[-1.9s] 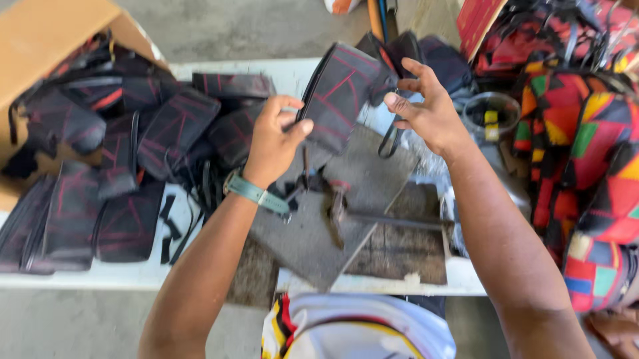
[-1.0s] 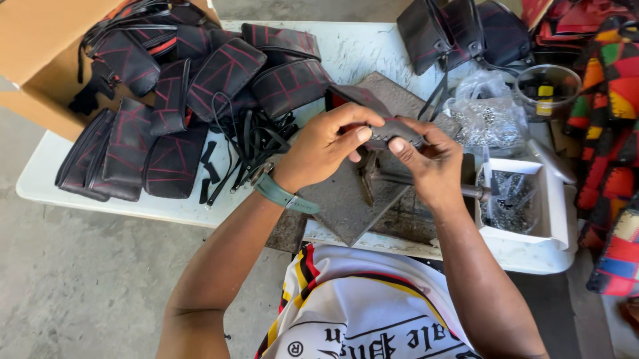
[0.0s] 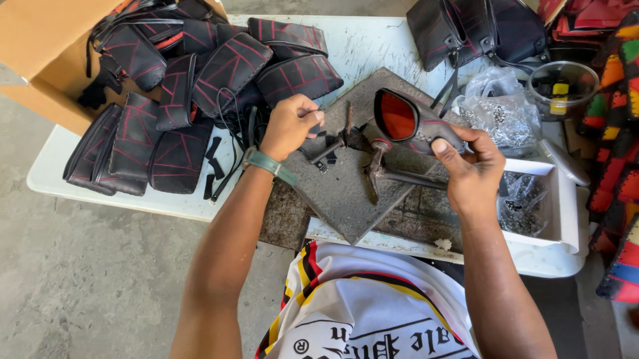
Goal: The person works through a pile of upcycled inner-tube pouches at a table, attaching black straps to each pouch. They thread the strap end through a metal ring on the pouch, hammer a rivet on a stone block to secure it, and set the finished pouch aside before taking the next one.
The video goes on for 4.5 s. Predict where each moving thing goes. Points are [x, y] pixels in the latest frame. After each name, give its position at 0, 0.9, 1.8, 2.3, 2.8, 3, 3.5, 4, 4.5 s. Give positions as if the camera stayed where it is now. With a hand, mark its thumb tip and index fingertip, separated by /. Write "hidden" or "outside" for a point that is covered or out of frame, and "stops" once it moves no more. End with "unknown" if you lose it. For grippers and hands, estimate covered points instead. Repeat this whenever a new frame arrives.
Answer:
black pouch with red line pattern and red lining: [417, 124] [385, 132] [418, 147] [381, 118] [407, 142] stops
small black leather tab with holes: [313, 122] [370, 142] [443, 160] [417, 147] [410, 147] [405, 150] [401, 147] stops
clear white ballpoint pen: [500, 176] [500, 176] [498, 164] [469, 158] [461, 170] [457, 171] [455, 171] [459, 176] [442, 171]
left hand: [322, 114]/[320, 112] [364, 142]/[364, 137] [423, 164]/[422, 159] [366, 122]/[364, 109] [385, 137]/[392, 141] [381, 133]/[387, 140] [400, 149]/[394, 152] [400, 147]/[388, 152] [398, 147]/[392, 148]
right hand: [438, 144]/[448, 133] [398, 150]/[409, 124] [473, 171]/[483, 155] [433, 156]/[433, 146] [417, 165]/[425, 158] [411, 166]/[424, 157] [415, 168]/[426, 156] [415, 175]/[417, 172] [407, 169]/[405, 173]

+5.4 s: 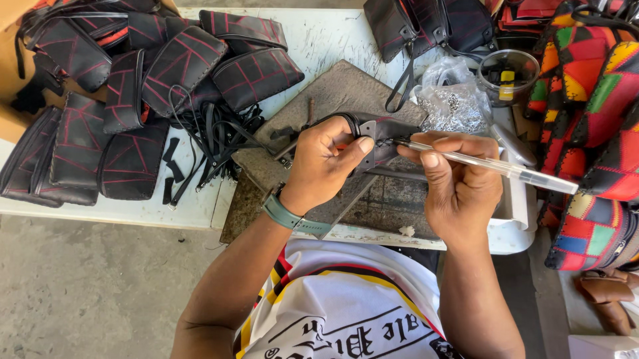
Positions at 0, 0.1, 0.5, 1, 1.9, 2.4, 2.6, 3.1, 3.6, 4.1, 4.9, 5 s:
black pouch with red line pattern and red lining: [374, 138] [376, 138] [368, 130] [367, 127] [363, 136] [367, 136] [368, 134] [366, 131] [369, 130] [370, 131] [365, 140] [362, 137]
small black leather tab with holes: [367, 142] [369, 142] [374, 152] [377, 154] [387, 150] [391, 150] [389, 149] [386, 144] [382, 158] [380, 160] [392, 152] [389, 153]
clear white ballpoint pen: [484, 165] [488, 167] [455, 199] [436, 222] [483, 189] [457, 223] [463, 201] [477, 196] [454, 213] [447, 216] [455, 217] [473, 194]
left hand: [369, 143]/[363, 145] [370, 142]/[364, 144] [373, 138]/[365, 138] [378, 134]/[371, 132] [385, 148]/[375, 151] [389, 154]/[390, 149] [389, 156]/[392, 149] [385, 147]/[386, 141] [385, 141]/[372, 147] [381, 139]/[370, 143] [391, 157]/[389, 150] [389, 157]/[388, 151]
right hand: [426, 152]/[444, 145] [424, 160]/[445, 152] [391, 175]/[406, 171] [385, 172]/[398, 173] [416, 164]/[436, 161] [403, 162]/[416, 162] [400, 163]/[415, 163] [411, 163]/[428, 163] [391, 178]/[404, 178] [388, 175]/[399, 175] [404, 165]/[417, 165] [404, 163]/[417, 163]

